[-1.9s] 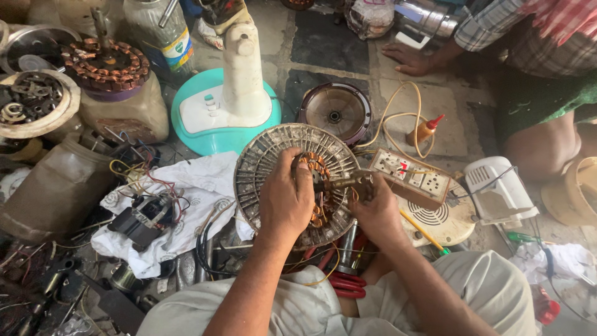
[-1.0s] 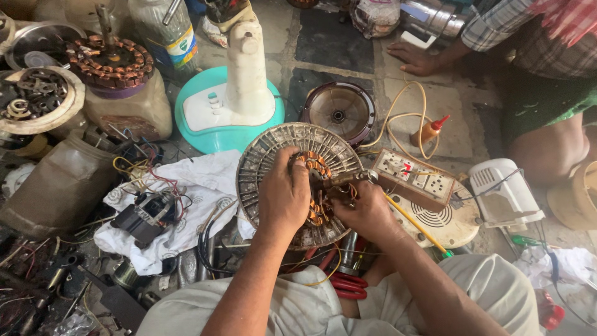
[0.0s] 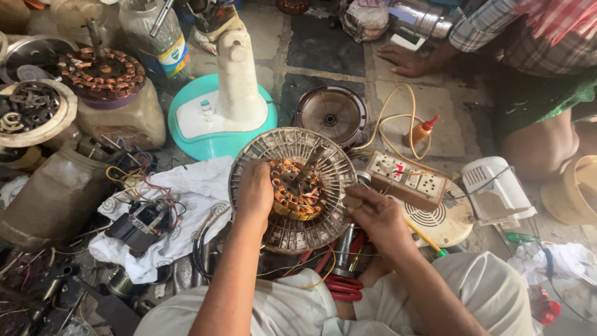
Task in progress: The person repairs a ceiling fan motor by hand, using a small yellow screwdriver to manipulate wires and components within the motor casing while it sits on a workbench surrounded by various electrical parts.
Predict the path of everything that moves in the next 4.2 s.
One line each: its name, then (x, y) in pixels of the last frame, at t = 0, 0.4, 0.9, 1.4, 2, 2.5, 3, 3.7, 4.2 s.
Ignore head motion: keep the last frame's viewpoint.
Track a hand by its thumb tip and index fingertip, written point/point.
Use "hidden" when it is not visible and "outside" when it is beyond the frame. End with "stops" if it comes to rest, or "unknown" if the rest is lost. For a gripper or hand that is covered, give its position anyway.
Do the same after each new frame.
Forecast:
fan stator with copper coils and shaft: (296, 189) (294, 189) (294, 189) (292, 188) (287, 205) (290, 205) (289, 206) (291, 206) (296, 206)
small dark piece of sandpaper: (354, 200) (335, 191) (330, 188) (354, 164) (364, 216) (333, 221) (328, 216) (368, 199) (343, 219)
left hand: (262, 166)/(268, 161) (263, 165)/(266, 160) (266, 165)/(270, 160) (269, 170)/(264, 160) (267, 168)/(278, 167) (275, 169)/(277, 168) (275, 169)/(278, 170) (272, 169)/(277, 176) (278, 173)/(280, 169)
right hand: (350, 209)/(348, 190) (329, 196)/(333, 184) (326, 196)/(327, 188) (349, 168)/(346, 165) (351, 218)/(350, 210) (322, 227)/(322, 221) (321, 226)/(317, 217) (352, 199)/(349, 193) (346, 224)/(337, 222)

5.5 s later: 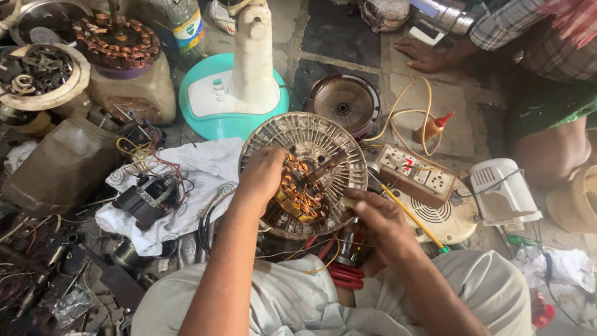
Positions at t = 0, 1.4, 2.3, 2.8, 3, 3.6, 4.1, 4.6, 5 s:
small dark piece of sandpaper: (351, 201) (368, 177) (333, 203) (334, 201) (334, 200) (336, 205) (333, 201) (355, 197) (334, 201)
left hand: (281, 151)/(283, 155) (278, 152)/(278, 171) (280, 149)/(284, 164) (281, 148)/(283, 151) (281, 148)/(283, 152) (281, 149)/(283, 153) (280, 151)/(284, 151) (276, 149)/(281, 156) (277, 150)/(280, 164)
right hand: (360, 205)/(349, 194) (373, 184)/(369, 173) (336, 204)/(332, 201) (325, 208)/(325, 206) (324, 206)/(329, 202) (329, 211)/(328, 202) (326, 208)/(328, 203) (344, 202)/(339, 184) (327, 208)/(320, 200)

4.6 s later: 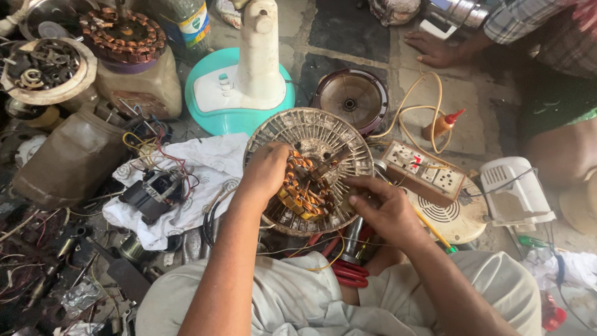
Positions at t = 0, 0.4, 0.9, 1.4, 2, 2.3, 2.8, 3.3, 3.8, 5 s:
fan stator with copper coils and shaft: (304, 186) (302, 185) (304, 185) (308, 177) (308, 173) (309, 173) (305, 172) (302, 171) stops
small dark piece of sandpaper: (364, 196) (342, 200) (375, 169) (366, 189) hidden hidden hidden (352, 183) (346, 179) (346, 169)
left hand: (284, 145)/(289, 153) (285, 146)/(288, 160) (278, 153)/(286, 150) (279, 159)/(285, 142) (277, 166)/(271, 148) (310, 198)/(309, 189) (321, 189)/(319, 180) (320, 182)/(316, 174) (320, 180)/(317, 172) (311, 187)/(316, 174)
right hand: (352, 200)/(348, 182) (335, 207)/(327, 199) (364, 176)/(367, 162) (359, 195)/(360, 170) (325, 219)/(333, 200) (331, 209)/(333, 201) (341, 185)/(341, 179) (340, 183)/(339, 168) (329, 182)/(334, 168) (331, 169)/(335, 164)

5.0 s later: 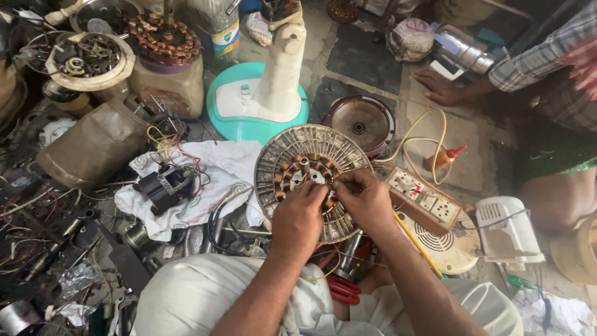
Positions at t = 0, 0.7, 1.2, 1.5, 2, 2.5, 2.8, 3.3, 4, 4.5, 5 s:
fan stator with copper coils and shaft: (306, 182) (310, 181) (314, 181) stops
small dark piece of sandpaper: (351, 187) hidden hidden hidden hidden hidden hidden (370, 214) (356, 200) (354, 201) (354, 205)
left hand: (316, 199)/(322, 188) (326, 202)/(330, 191) (329, 199)/(330, 196) (329, 206)/(330, 202) (329, 211)/(329, 205) (336, 204)/(326, 203) (336, 205)/(327, 204) (334, 202)/(326, 203) (334, 202)/(324, 201) (336, 201)/(324, 206) (332, 203)/(324, 207)
right hand: (337, 185)/(341, 181) (343, 191)/(341, 182) (340, 199)/(339, 186) (341, 202)/(347, 194) (354, 201)/(350, 204) (350, 214)/(344, 196) (350, 210)/(345, 193) (361, 214)/(365, 201) (346, 208)/(346, 192) stops

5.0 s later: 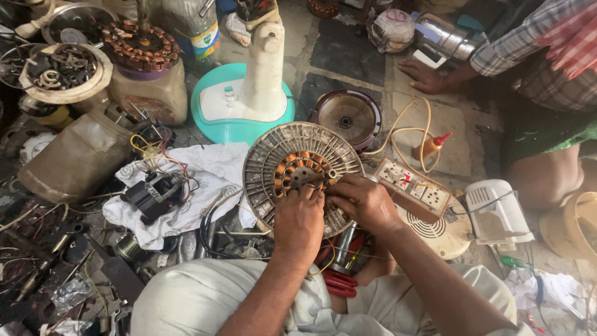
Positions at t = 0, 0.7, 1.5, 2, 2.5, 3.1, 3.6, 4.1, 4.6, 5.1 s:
left hand: (320, 199)/(313, 203) (319, 201)/(315, 198) (315, 206)/(316, 195) (322, 201)/(313, 203) (323, 198)/(318, 199) (322, 201)/(319, 199) (324, 201)/(316, 204) (319, 201)/(315, 195) (310, 199)/(312, 188) (316, 199)/(312, 191)
right hand: (331, 200)/(332, 187) (334, 206)/(338, 195) (335, 202)/(333, 187) (331, 199)/(332, 189) (334, 195)/(337, 191) (342, 206)/(341, 188) (342, 203)/(335, 190) (344, 194)/(345, 179) (335, 199)/(339, 189) (334, 196)/(334, 186)

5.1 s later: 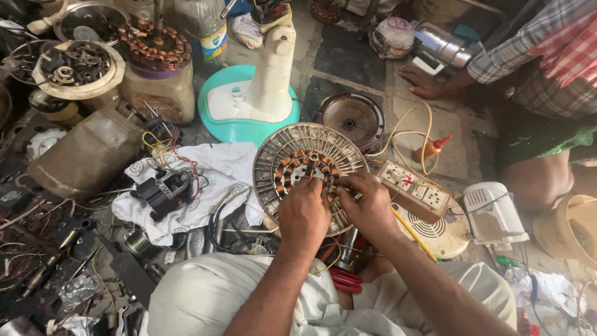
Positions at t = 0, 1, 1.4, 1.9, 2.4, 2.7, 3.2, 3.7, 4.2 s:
small yellow screwdriver: hidden hidden hidden (387, 202) (369, 172) (369, 171) (370, 171) (375, 163) (330, 182)
small dark piece of sandpaper: (350, 192) (362, 205) (362, 205) (362, 205) (362, 205) (362, 205) (362, 205) (362, 205) hidden
right hand: (339, 191)/(339, 181) (359, 263)/(351, 259) (362, 264)/(362, 261) (391, 202)/(390, 197) (369, 170)/(376, 160) (369, 169)/(376, 159) (371, 168)/(375, 164) (372, 165)/(376, 157) (336, 189)/(329, 169)

